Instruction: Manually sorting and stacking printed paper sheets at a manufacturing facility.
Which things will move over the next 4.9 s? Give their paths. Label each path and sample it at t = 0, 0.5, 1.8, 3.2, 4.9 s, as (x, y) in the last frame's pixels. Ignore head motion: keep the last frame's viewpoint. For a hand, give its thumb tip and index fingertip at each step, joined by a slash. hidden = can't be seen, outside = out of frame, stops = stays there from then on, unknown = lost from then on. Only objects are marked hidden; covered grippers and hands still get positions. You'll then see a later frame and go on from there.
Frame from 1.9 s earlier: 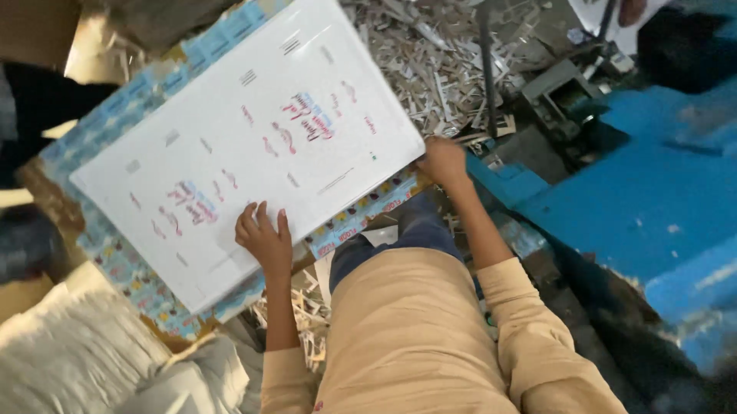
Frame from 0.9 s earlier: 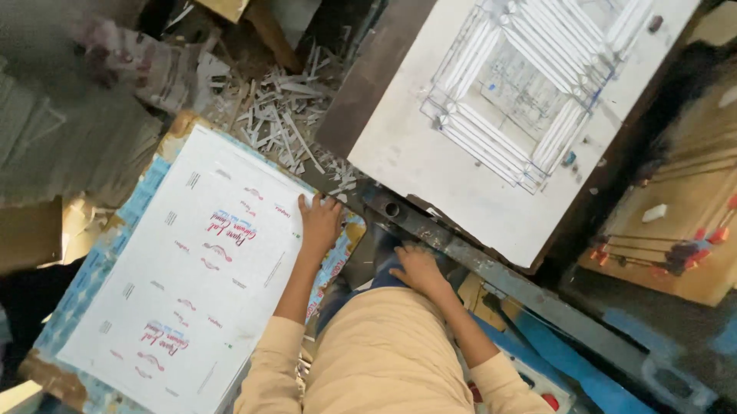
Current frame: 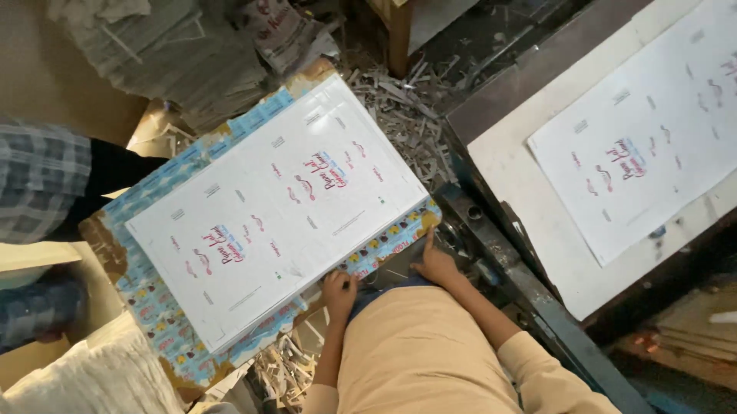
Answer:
white printed paper sheet: (666, 129) (666, 129) hidden (314, 204) (269, 215)
left hand: (356, 275)/(348, 283) (354, 276)/(346, 285) (372, 273)/(366, 277) (152, 209)/(144, 211) unknown
right hand: (410, 268)/(435, 226) (410, 268)/(434, 228) (406, 265)/(431, 227) (467, 221)/(462, 213) (408, 190)/(414, 178)

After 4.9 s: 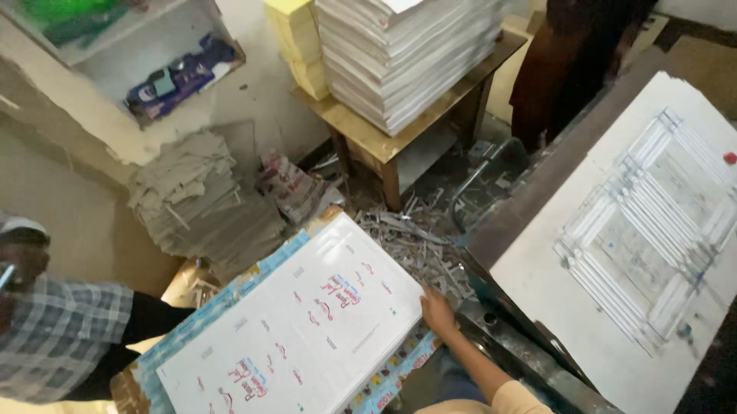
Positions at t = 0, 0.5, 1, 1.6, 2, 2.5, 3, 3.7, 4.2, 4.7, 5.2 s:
right hand: (420, 296)/(423, 285) (427, 289)/(425, 275) (470, 297)/(459, 274) (465, 335)/(438, 308) (430, 385)/(403, 362) (407, 407)/(401, 391) (403, 392)/(397, 381) (410, 367)/(408, 358) (419, 362)/(413, 348) (428, 352)/(430, 345) (461, 327)/(475, 296)

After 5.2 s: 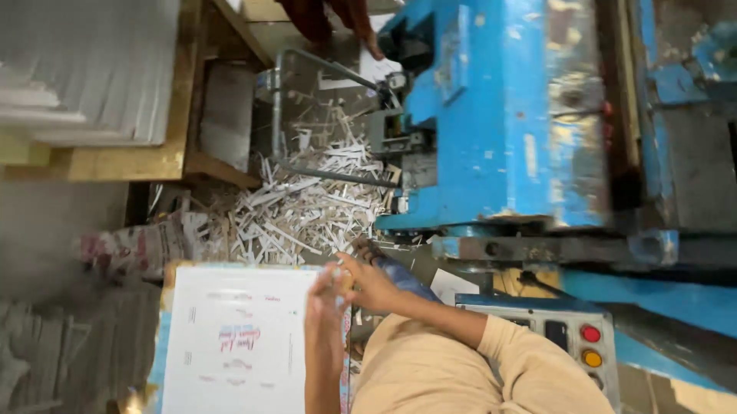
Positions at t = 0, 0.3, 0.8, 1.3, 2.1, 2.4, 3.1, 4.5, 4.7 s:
white printed paper sheet: (363, 109) (363, 109) (363, 109) (363, 109) (363, 109) (363, 109) (402, 60) outside outside
white paper offcut strip: hidden hidden (325, 215) (135, 363) hidden hidden hidden hidden hidden
left hand: (317, 304)/(324, 284) (437, 235)/(419, 213) (320, 210)/(322, 205) (201, 372)/(194, 359) (343, 263)/(349, 253) (341, 226)/(341, 216) (344, 141)/(341, 141) outside outside
right hand: (345, 300)/(337, 263) (359, 309)/(356, 288) (426, 248)/(424, 242) (475, 165)/(484, 152) (467, 241)/(485, 221) (493, 232)/(508, 214) (502, 222)/(522, 199) (314, 310)/(313, 305) (309, 322)/(310, 319)

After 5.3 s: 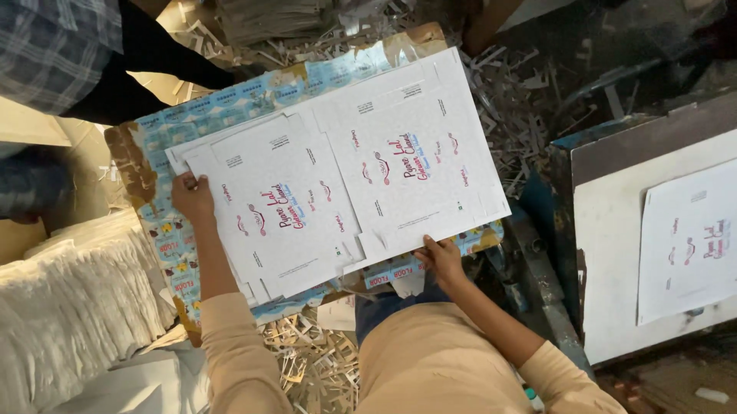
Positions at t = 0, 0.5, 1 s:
left hand: (204, 177)/(193, 176) (206, 178)/(192, 172) (229, 226)/(197, 233)
right hand: (427, 238)/(424, 240) (426, 249)/(421, 260) (459, 194)/(498, 178)

